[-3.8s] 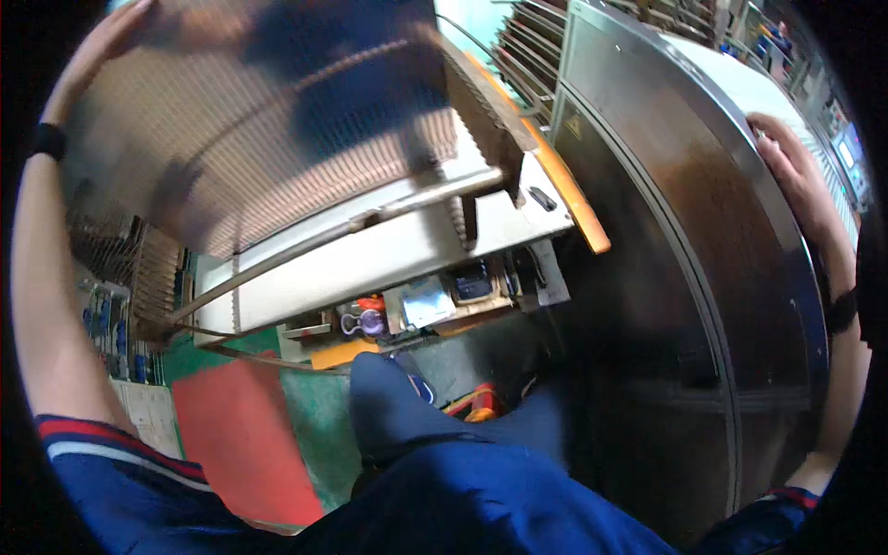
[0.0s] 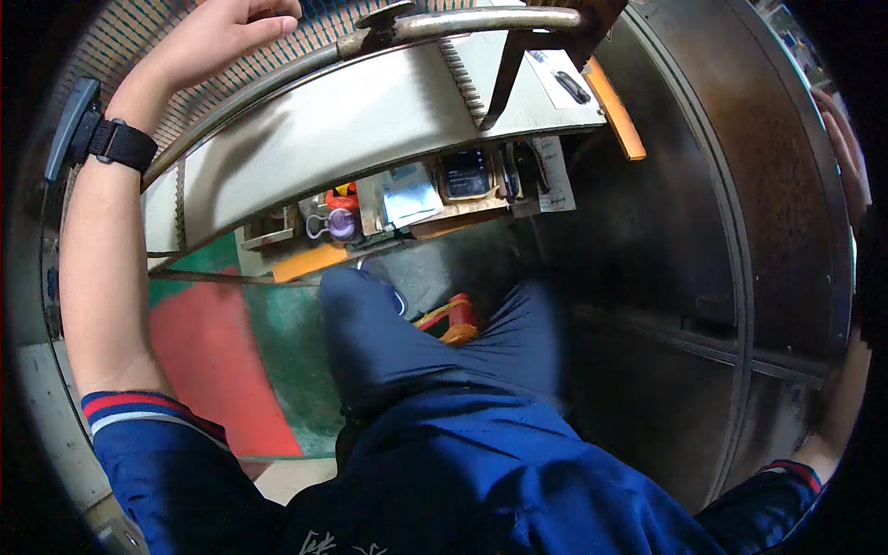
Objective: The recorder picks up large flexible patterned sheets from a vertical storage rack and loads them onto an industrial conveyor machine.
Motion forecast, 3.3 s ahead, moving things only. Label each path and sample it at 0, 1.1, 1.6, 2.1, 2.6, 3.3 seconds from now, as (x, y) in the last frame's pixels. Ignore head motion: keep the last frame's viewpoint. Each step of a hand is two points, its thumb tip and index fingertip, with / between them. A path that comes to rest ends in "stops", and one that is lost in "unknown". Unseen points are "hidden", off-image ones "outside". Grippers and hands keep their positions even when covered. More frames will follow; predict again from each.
left hand: (283, 23)/(283, 17) (273, 36)/(269, 29) (275, 46)/(275, 37) (302, 59)/(303, 49) (270, 55)/(271, 47) (263, 56)/(266, 46)

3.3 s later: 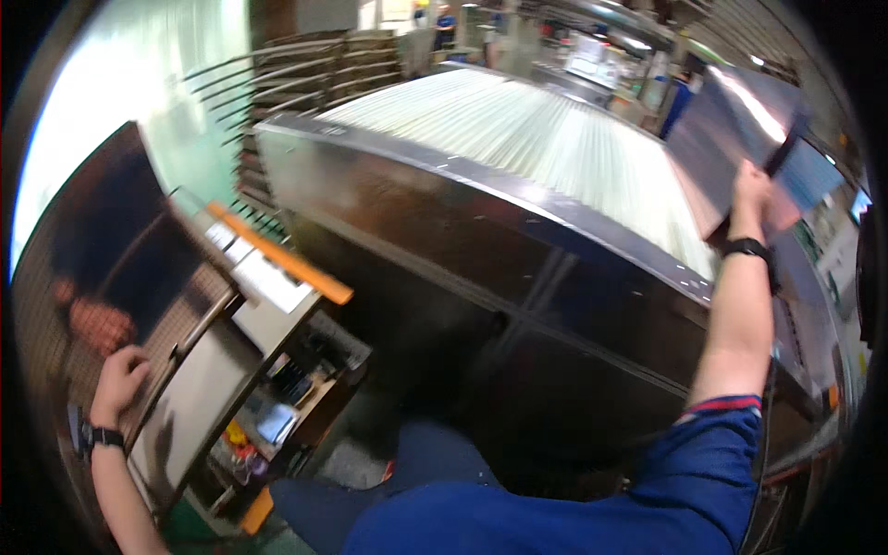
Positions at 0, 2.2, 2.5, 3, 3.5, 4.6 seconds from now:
copper patterned sheet: (728, 146) (67, 276) (67, 268) (76, 280) (77, 281) (84, 274)
right hand: (746, 159)/(753, 171) outside (125, 53)/(126, 53) (103, 98)/(102, 119) (133, 98)/(130, 116) (167, 136)/(169, 130)

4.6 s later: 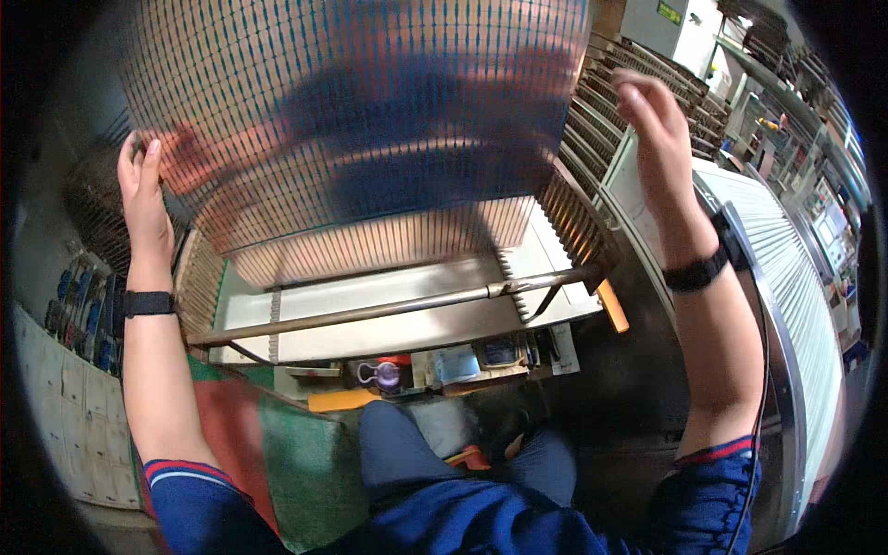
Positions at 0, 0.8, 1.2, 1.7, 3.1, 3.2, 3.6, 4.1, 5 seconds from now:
copper patterned sheet: (361, 104) (399, 69) (409, 90) (392, 129) (402, 184) stops
left hand: (152, 140)/(140, 132) outside outside outside (386, 246)/(400, 231) (392, 249)/(396, 243) (382, 245)/(382, 243) (368, 232)/(366, 230) (389, 260)/(385, 242)
right hand: (626, 90)/(615, 80) (494, 284)/(489, 257) (492, 285)/(494, 257) (489, 289)/(501, 251) (796, 255)/(784, 232) (794, 266)/(788, 242) (760, 294)/(753, 262) (749, 300)/(748, 262) (745, 313)/(743, 281)

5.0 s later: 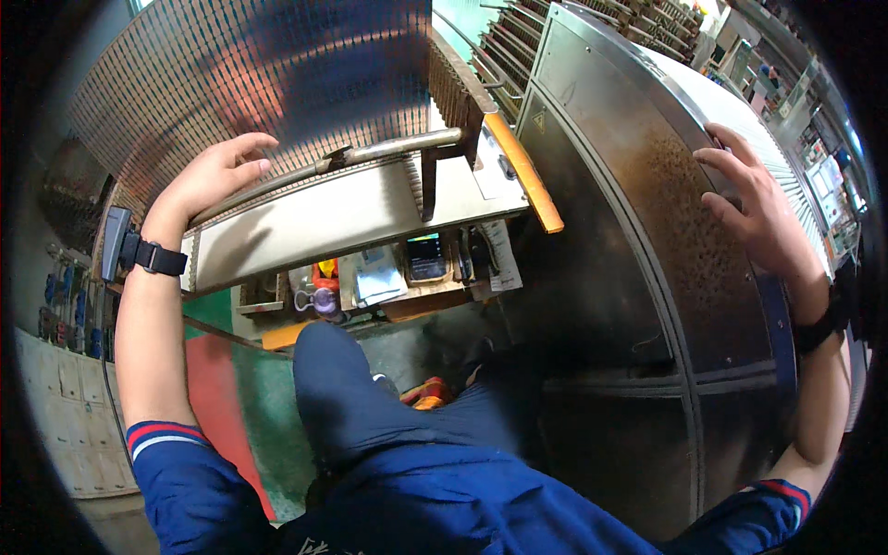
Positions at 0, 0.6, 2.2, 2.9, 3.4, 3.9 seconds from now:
copper patterned sheet: hidden hidden hidden hidden (858, 243) (261, 23)
left hand: (266, 163)/(271, 149) (266, 165)/(270, 142) (258, 145)/(268, 132) (253, 150)/(262, 133) (210, 59)/(211, 37) (69, 177)/(66, 147)

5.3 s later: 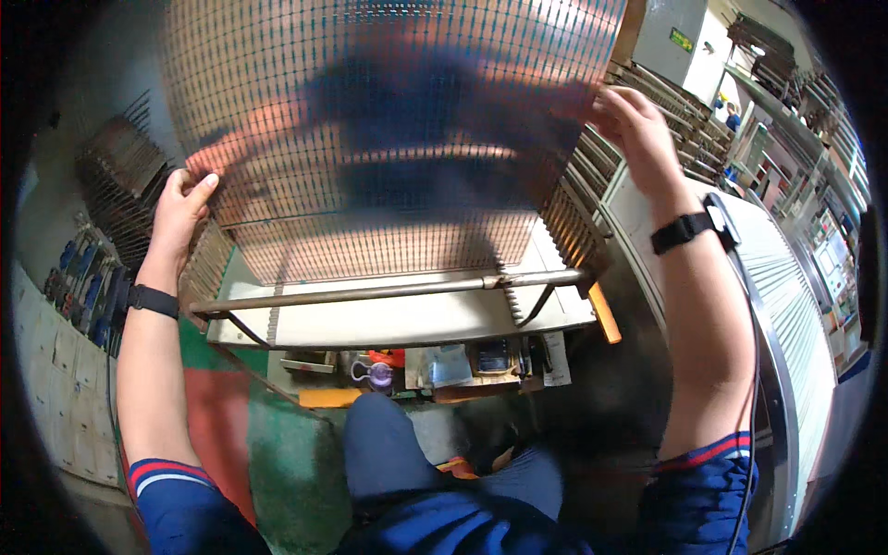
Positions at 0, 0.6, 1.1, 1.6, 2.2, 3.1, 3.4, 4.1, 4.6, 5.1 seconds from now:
copper patterned sheet: (388, 104) (366, 113) (367, 119) (367, 127) (389, 111) (402, 105) (404, 109) (412, 121) (403, 149) (381, 157)
left hand: (214, 173)/(207, 175) (182, 178)/(171, 176) unknown
right hand: (612, 94)/(602, 89) (796, 218)/(788, 195) (759, 262)/(754, 251) (728, 275)/(724, 240) (731, 285)/(727, 250) (734, 286)/(727, 254) (539, 279)/(543, 232) (487, 270)/(486, 253) (498, 283)/(499, 254) (493, 291)/(498, 265)

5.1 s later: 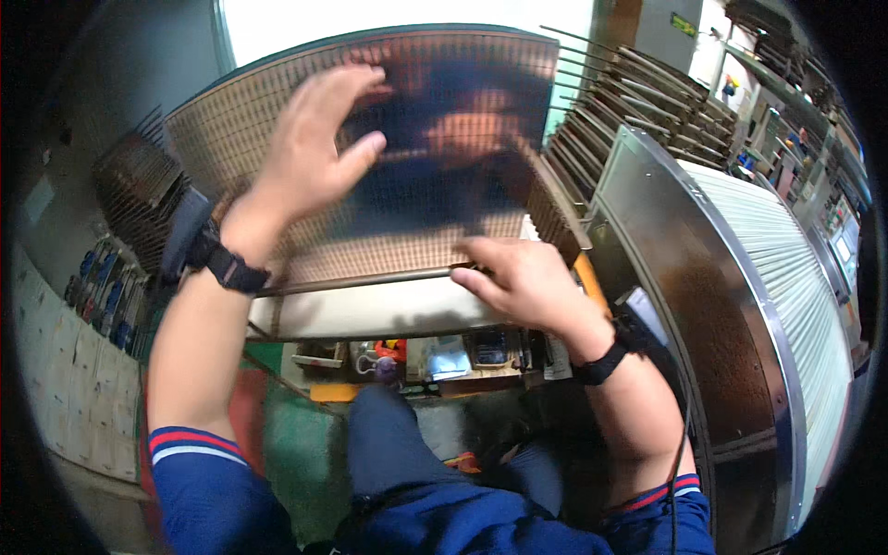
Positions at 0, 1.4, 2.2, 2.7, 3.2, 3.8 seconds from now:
left hand: (375, 138)/(380, 73) (429, 156)/(439, 145) (467, 180)/(476, 169) (495, 192)/(491, 177) (514, 187)/(518, 179) (508, 188)/(514, 183)
right hand: (460, 277)/(468, 252) (342, 377)/(342, 356) (356, 364)/(360, 353) (399, 328)/(402, 315) (404, 345)/(400, 339) (403, 333)/(399, 325)

